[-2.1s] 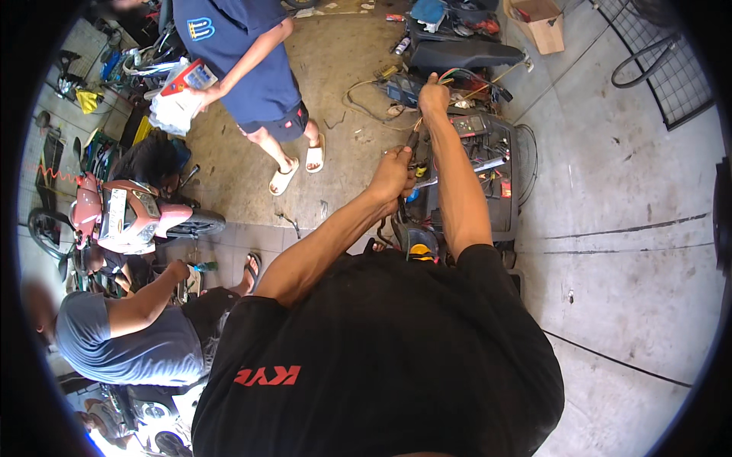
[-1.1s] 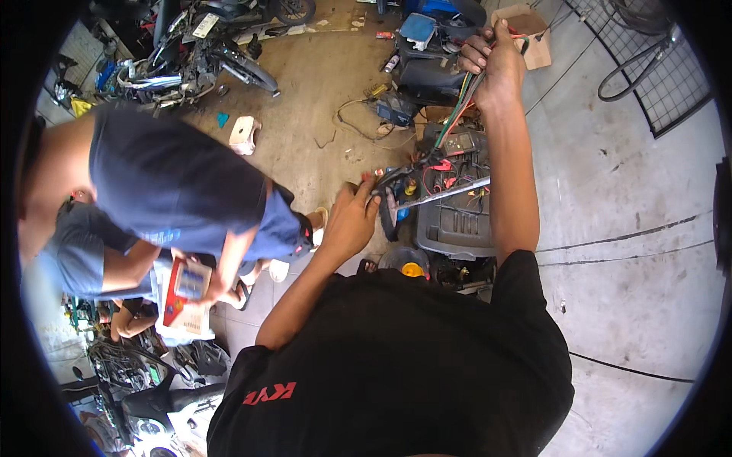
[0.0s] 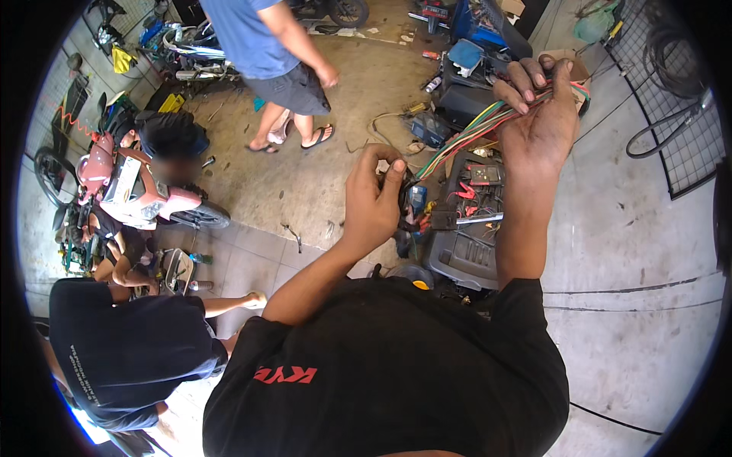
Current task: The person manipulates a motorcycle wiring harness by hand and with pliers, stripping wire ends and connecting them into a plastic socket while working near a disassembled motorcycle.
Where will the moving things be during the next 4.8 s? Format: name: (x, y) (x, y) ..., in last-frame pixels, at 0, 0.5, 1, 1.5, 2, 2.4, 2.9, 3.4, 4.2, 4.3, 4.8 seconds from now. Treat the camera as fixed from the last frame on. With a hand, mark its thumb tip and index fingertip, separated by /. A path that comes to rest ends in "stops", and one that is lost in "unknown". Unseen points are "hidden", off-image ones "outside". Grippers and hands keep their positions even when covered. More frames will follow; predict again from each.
multicolored motorcycle wiring harness: (446, 153) (441, 190) (448, 153) (447, 170) (445, 198) (446, 157) (443, 164) (441, 196) (443, 133) (442, 131) (444, 164)
left hand: (401, 163)/(399, 164) (440, 216)/(442, 231) (420, 206)/(412, 180) (417, 179)/(415, 172) (432, 202)/(441, 205) (416, 192)/(426, 195) (400, 182)/(394, 172) (451, 247)/(448, 252) (430, 179)/(413, 157) (421, 171)/(413, 156) (392, 151)/(395, 161)
right hand: (573, 63)/(549, 67) (549, 59)/(520, 64) (605, 67)/(569, 57) (613, 86)/(582, 77) (644, 115)/(610, 95) (658, 135)/(626, 99) (654, 124)/(610, 97) (620, 104)/(583, 89) (644, 123)/(592, 79) (642, 115)/(586, 79) (627, 101)/(596, 95)

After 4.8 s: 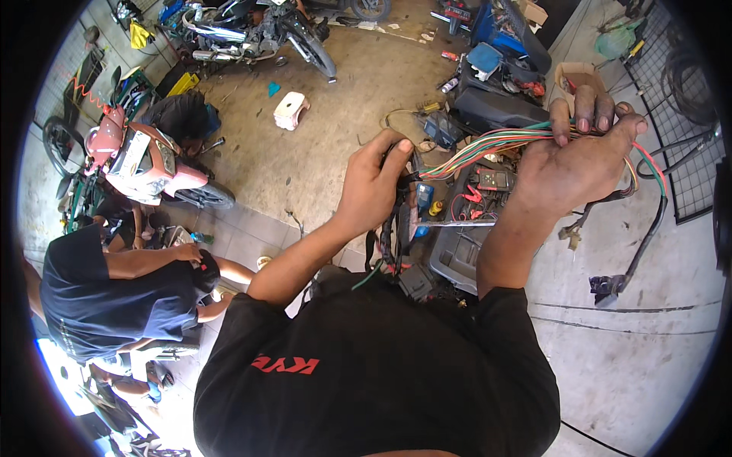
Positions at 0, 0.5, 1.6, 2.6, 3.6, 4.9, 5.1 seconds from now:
multicolored motorcycle wiring harness: (457, 162) (430, 197) (424, 144) (403, 213) (382, 161) (342, 171) (329, 180)
left hand: (406, 145)/(408, 156) (428, 284)/(410, 286) (397, 180)/(392, 167) (394, 285)/(384, 289) (376, 185)/(372, 172) (346, 173)/(349, 162) (323, 159)/(328, 155)
right hand: (646, 119)/(617, 110) (599, 59)/(551, 52) (656, 136)/(596, 96) (562, 53)/(502, 58) (437, 39)/(411, 53) (364, 154)/(360, 152) (377, 145)/(368, 149)

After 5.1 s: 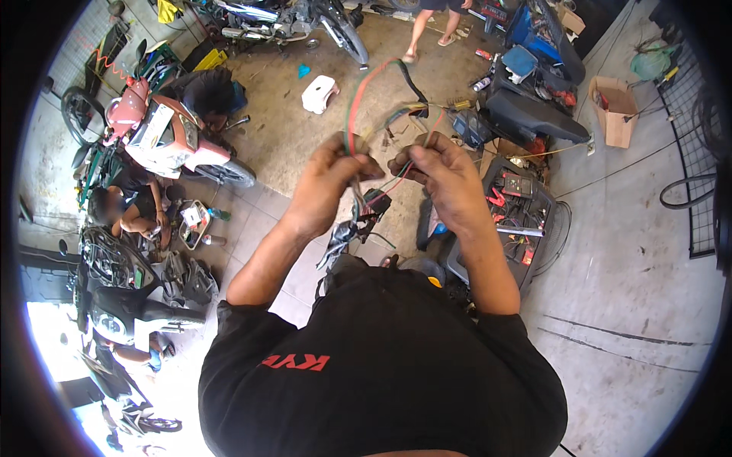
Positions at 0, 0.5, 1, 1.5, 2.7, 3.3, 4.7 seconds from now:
multicolored motorcycle wiring harness: (366, 177) (348, 144) (341, 149) (331, 92) (239, 39) (192, 104) (193, 254)
left hand: (362, 154)/(366, 151) (320, 156)/(327, 147) (314, 151)/(311, 149) (313, 107)/(335, 116) (244, 25)/(251, 35) (179, 84)/(183, 87) (185, 268)/(188, 265)
right hand: (420, 148)/(409, 149) (436, 161)/(425, 176) (381, 153)/(366, 164) (343, 63)/(343, 74) (257, 27)/(261, 36) (211, 100)/(208, 102) (195, 217)/(197, 214)

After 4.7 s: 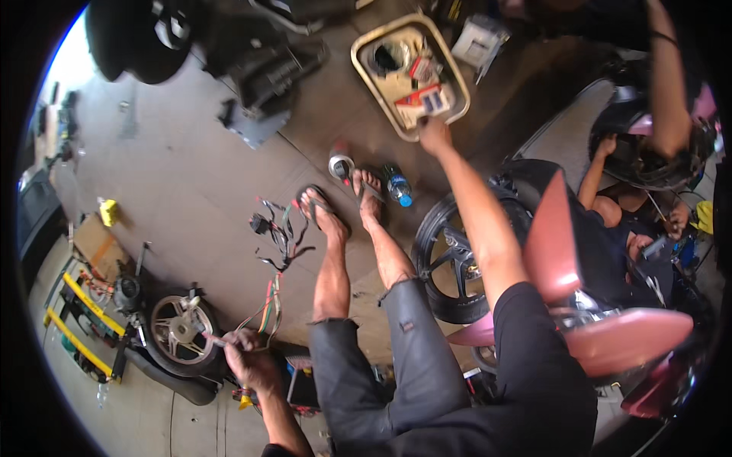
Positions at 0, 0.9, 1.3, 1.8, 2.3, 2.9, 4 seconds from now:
multicolored motorcycle wiring harness: (272, 291) (246, 284) (210, 358) hidden hidden hidden hidden
green-handled pliers: (428, 112) (441, 97) (441, 129) (322, 289) hidden hidden hidden
left hand: (227, 343)/(237, 343) (210, 347)/(228, 352) (211, 430)/(226, 423) unknown
right hand: (416, 123)/(419, 126) (449, 87)/(469, 100) (461, 142)/(455, 143) (406, 379)/(339, 279) unknown

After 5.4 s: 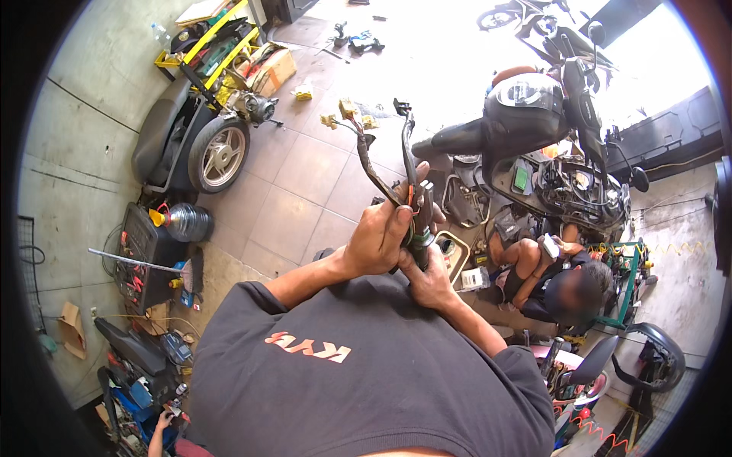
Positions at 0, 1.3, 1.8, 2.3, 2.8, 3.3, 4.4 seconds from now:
multicolored motorcycle wiring harness: (400, 200) (355, 206) (328, 227) (322, 191) (367, 185) (399, 194) (426, 190)
green-handled pliers: (421, 226) (415, 257) (386, 201) (443, 179) (489, 164) (455, 158) (421, 232)
left hand: (407, 212)/(420, 167) (312, 178)/(380, 166) (275, 163)/(330, 188) (196, 136)/(207, 142) (266, 173)/(283, 191) (419, 200)/(417, 180) (406, 164)/(409, 164)
right hand: (399, 249)/(396, 249) (393, 278)/(385, 247) (365, 220)/(373, 197) (412, 194)/(416, 185) (447, 173)/(454, 163) (424, 180)/(431, 167) (427, 250)/(394, 240)

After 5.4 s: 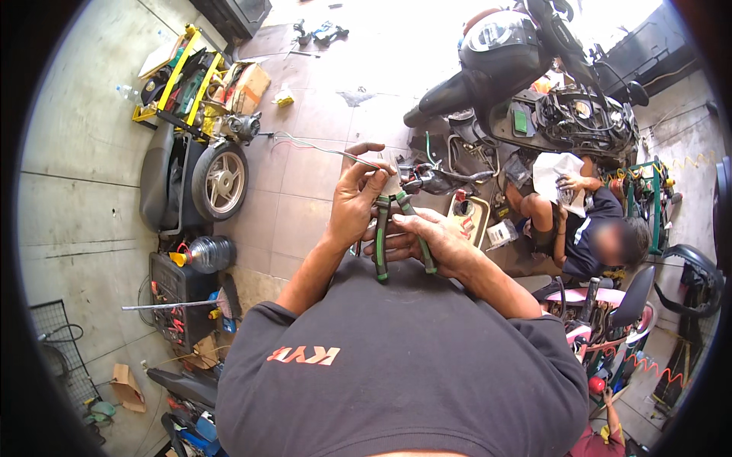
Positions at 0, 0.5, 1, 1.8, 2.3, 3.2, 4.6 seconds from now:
multicolored motorcycle wiring harness: (421, 176) (426, 180) (391, 195) (172, 179) (129, 192) hidden hidden
green-handled pliers: (395, 208) (397, 215) (364, 223) (208, 161) (188, 158) (179, 185) (244, 345)
short thin wire strands: hidden hidden (305, 177) (144, 188) (106, 191) (143, 183) (231, 297)
left hand: (383, 172)/(391, 172) (385, 181)/(393, 184) (349, 195)/(354, 194) (160, 183)/(163, 184) (115, 190)/(117, 191) (145, 185)/(148, 187) (231, 296)/(234, 300)
right hand: (398, 217)/(377, 218) (398, 222)/(380, 235) (356, 227)/(353, 240) (207, 174)/(208, 173) (186, 167)/(190, 167) (173, 197)/(182, 194) (236, 338)/(238, 342)

